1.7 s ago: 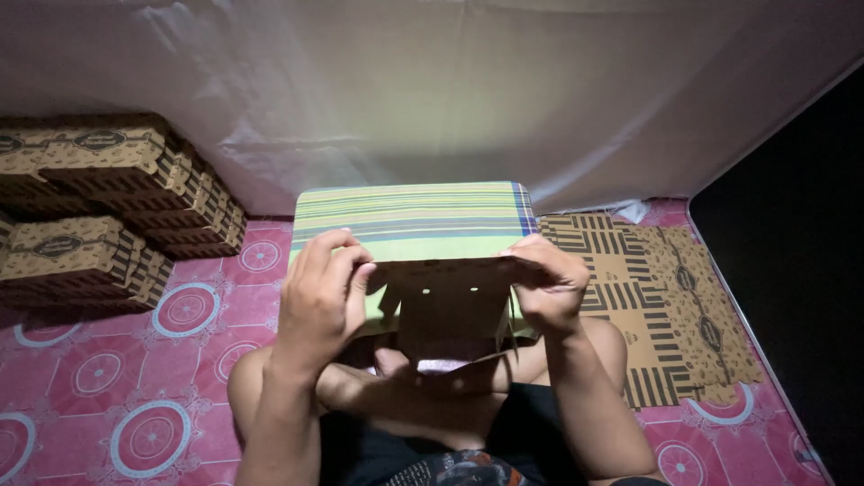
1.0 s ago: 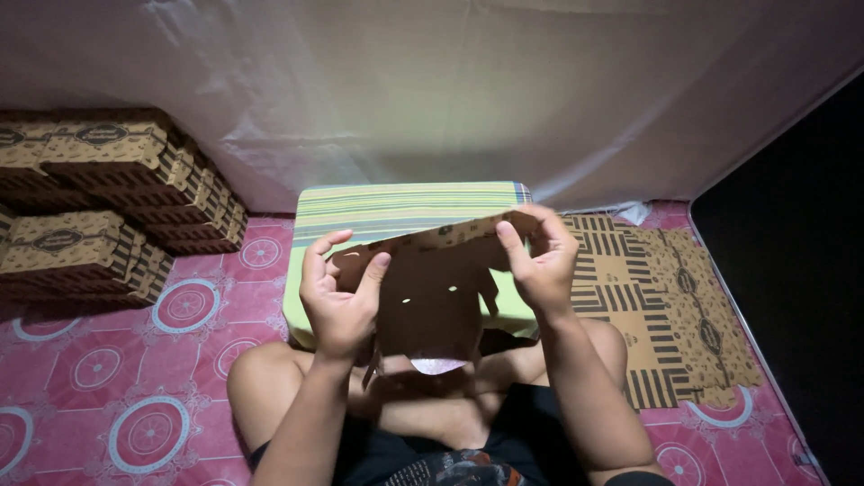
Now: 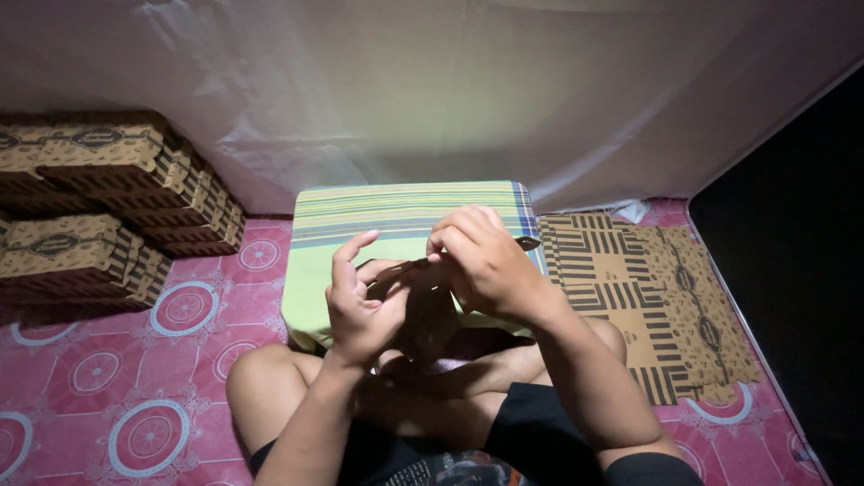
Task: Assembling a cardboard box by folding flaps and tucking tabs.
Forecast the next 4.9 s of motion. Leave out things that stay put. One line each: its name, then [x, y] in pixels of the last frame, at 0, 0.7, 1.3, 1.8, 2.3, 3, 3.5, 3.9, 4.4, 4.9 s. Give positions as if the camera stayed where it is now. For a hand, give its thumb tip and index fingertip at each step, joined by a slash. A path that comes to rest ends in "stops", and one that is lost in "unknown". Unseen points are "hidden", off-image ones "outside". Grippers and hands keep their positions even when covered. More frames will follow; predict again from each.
brown cardboard box: [427, 308] [421, 297] [407, 291] [406, 277] [414, 277] [420, 271] [423, 272] [420, 266] [422, 249] [422, 248]
left hand: [404, 275]/[374, 234] [392, 271]/[355, 228] [379, 259]/[338, 221] [377, 223]/[338, 195] [308, 276]/[284, 269] [395, 354]/[394, 353] [392, 350]/[393, 354] [406, 372]/[359, 322] [399, 325]/[386, 311] [437, 349]/[451, 310]
right hand: [434, 252]/[436, 253] [459, 242]/[460, 244] [482, 233]/[485, 239] [502, 208]/[502, 209] [515, 306]/[513, 306] [480, 341]/[480, 341] [476, 342]/[477, 340] [472, 319]/[490, 300] [489, 298]/[490, 281] [478, 307]/[483, 286]

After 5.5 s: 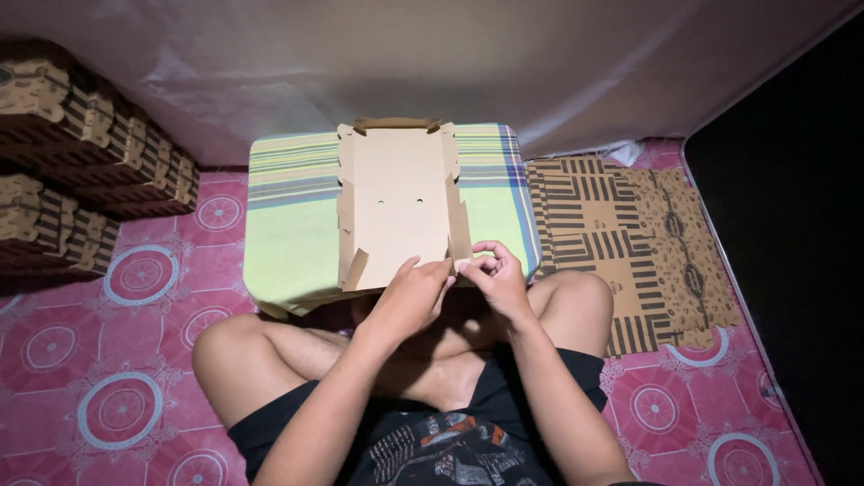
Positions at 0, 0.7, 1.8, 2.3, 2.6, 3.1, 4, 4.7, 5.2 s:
brown cardboard box: [400, 205] [400, 204] [397, 204] [398, 205] [399, 203] [399, 202] [416, 198] stops
left hand: [445, 284]/[454, 264] [450, 278]/[452, 264] [453, 284]/[451, 258] [454, 279]/[454, 255] [445, 270]/[443, 236] [448, 272]/[440, 226] [412, 280]/[384, 262] [425, 285]/[395, 269] [424, 283]/[394, 272]
right hand: [459, 267]/[471, 248] [455, 266]/[468, 250] [466, 265]/[476, 258] [461, 264]/[463, 257] [463, 267]/[463, 258] [454, 271]/[457, 257] [467, 244]/[478, 225] [433, 285]/[428, 274] [432, 288]/[428, 277]

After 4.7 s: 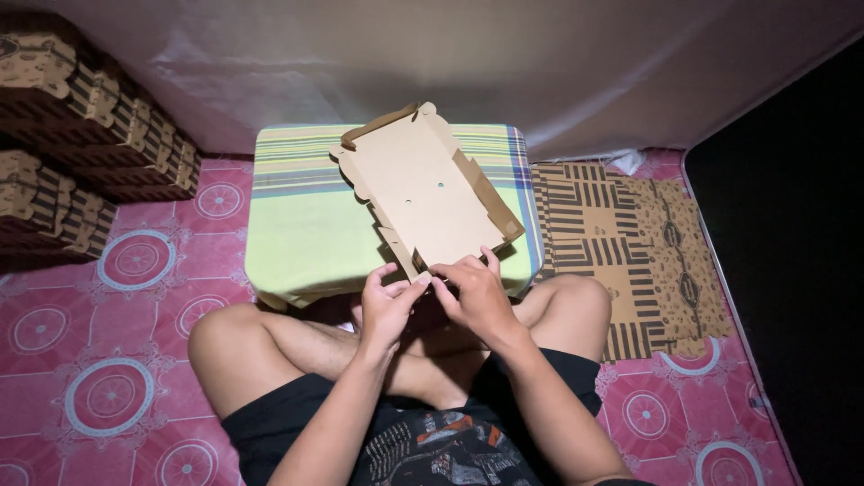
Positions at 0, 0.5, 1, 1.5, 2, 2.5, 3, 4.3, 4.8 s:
left hand: [428, 281]/[397, 265] [427, 280]/[396, 268] [426, 279]/[394, 271] [427, 275]/[404, 265] [442, 280]/[433, 265] [428, 280]/[434, 273] [384, 255]/[364, 231] [386, 258]/[365, 225] [406, 210]/[363, 178]
right hand: [436, 282]/[431, 271] [435, 284]/[431, 274] [433, 287]/[428, 276] [432, 275]/[428, 268] [438, 269]/[439, 251] [444, 262]/[444, 247] [480, 248]/[495, 233] [465, 249]/[489, 226] [486, 171]/[462, 185]

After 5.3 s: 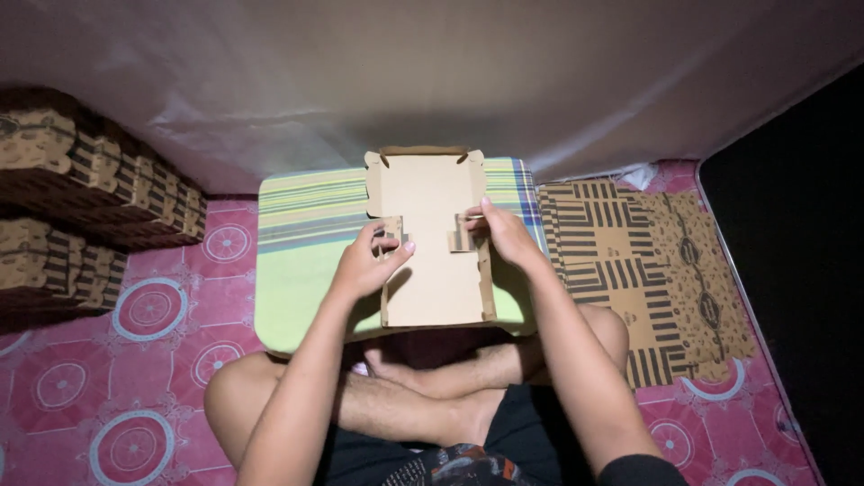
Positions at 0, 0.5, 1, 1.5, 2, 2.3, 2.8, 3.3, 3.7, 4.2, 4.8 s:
brown cardboard box: [431, 236] [429, 238] [440, 291] [420, 270] [390, 251] [390, 274] [383, 267] [372, 272] [372, 274] [382, 274] [391, 276]
left hand: [415, 247]/[383, 229] [399, 233]/[364, 222] [383, 279]/[392, 260] [365, 235]/[369, 264] [437, 255]/[432, 259] [448, 272]/[439, 277] [433, 278]/[418, 280] [407, 264]/[409, 260] [412, 266]/[407, 266] [431, 271]/[418, 278] [441, 275]/[430, 278]
right hand: [485, 198]/[465, 212] [484, 210]/[490, 208] [478, 255]/[490, 216] [466, 256]/[466, 248] [440, 258]/[445, 250] [441, 276]/[451, 263] [454, 277]/[459, 244] [438, 260]/[450, 230] [441, 263]/[451, 233] [455, 267]/[457, 239] [460, 269]/[462, 247]

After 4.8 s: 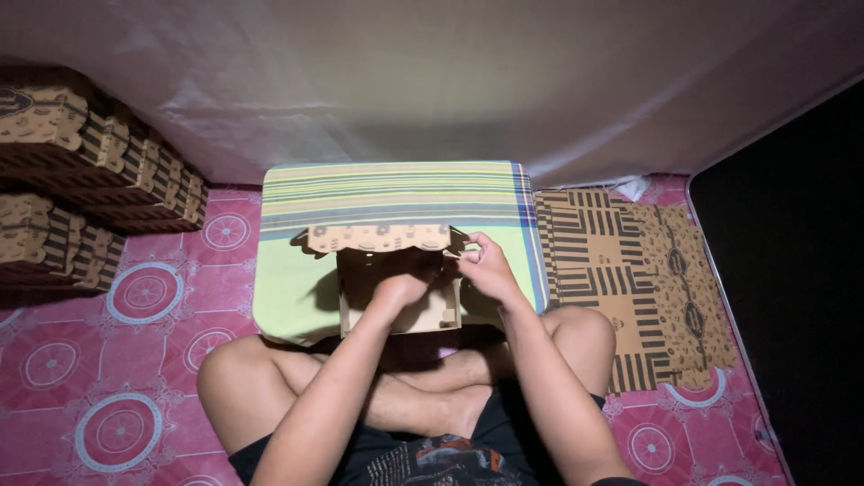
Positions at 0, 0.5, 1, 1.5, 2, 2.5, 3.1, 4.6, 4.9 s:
brown cardboard box: [391, 270] [392, 264] [394, 251] [393, 259] [430, 258] [429, 245] [427, 249] [431, 256] [430, 256]
left hand: [441, 269]/[429, 273] [443, 270]/[431, 280] [442, 257]/[443, 262] [433, 277]/[423, 275] [403, 266]/[360, 271] [391, 209]/[383, 218] [389, 222]/[380, 222] [379, 284]/[349, 277] [380, 283]/[349, 280]
right hand: [458, 267]/[461, 246] [460, 268]/[466, 249] [451, 226]/[458, 245] [449, 268]/[459, 259] [489, 248]/[487, 240] [476, 247]/[483, 240] [473, 249]/[487, 238] [395, 286]/[390, 275] [394, 286]/[388, 275]

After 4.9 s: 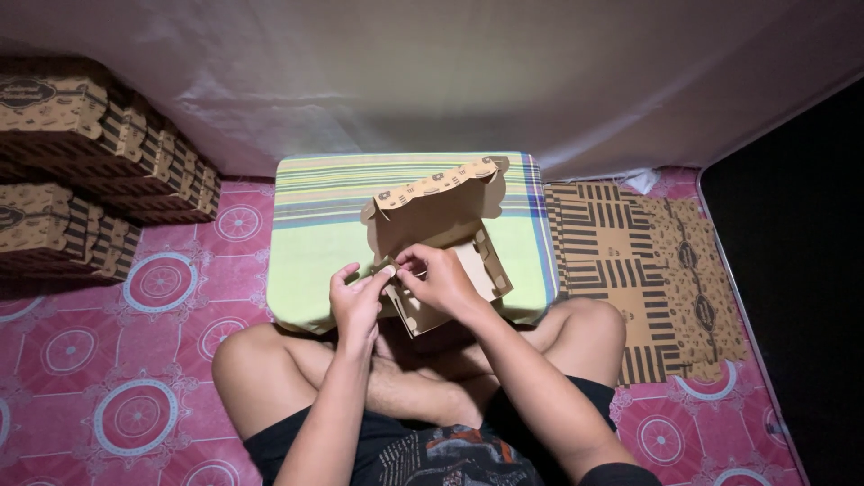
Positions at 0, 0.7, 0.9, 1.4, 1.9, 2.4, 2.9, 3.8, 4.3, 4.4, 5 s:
brown cardboard box: [439, 243] [438, 244] [441, 245] [441, 244] [446, 247] [441, 240] [449, 243] [431, 264] [432, 257] [436, 255] [434, 249]
left hand: [390, 270]/[358, 267] [391, 274]/[364, 268] [392, 271]/[365, 265] [392, 272]/[366, 263] [395, 267]/[368, 263] [391, 271]/[387, 266] [403, 275]/[394, 262] [372, 259]/[375, 258] [372, 260]/[365, 250] [378, 260]/[366, 239] [382, 250]/[357, 228]
right hand: [403, 272]/[398, 261] [403, 278]/[393, 270] [402, 276]/[398, 266] [400, 274]/[400, 266] [403, 270]/[404, 267] [406, 273]/[408, 264] [422, 261]/[430, 246] [500, 248]/[513, 245] [485, 269]/[510, 245] [488, 266]/[506, 250] [511, 208]/[511, 201]

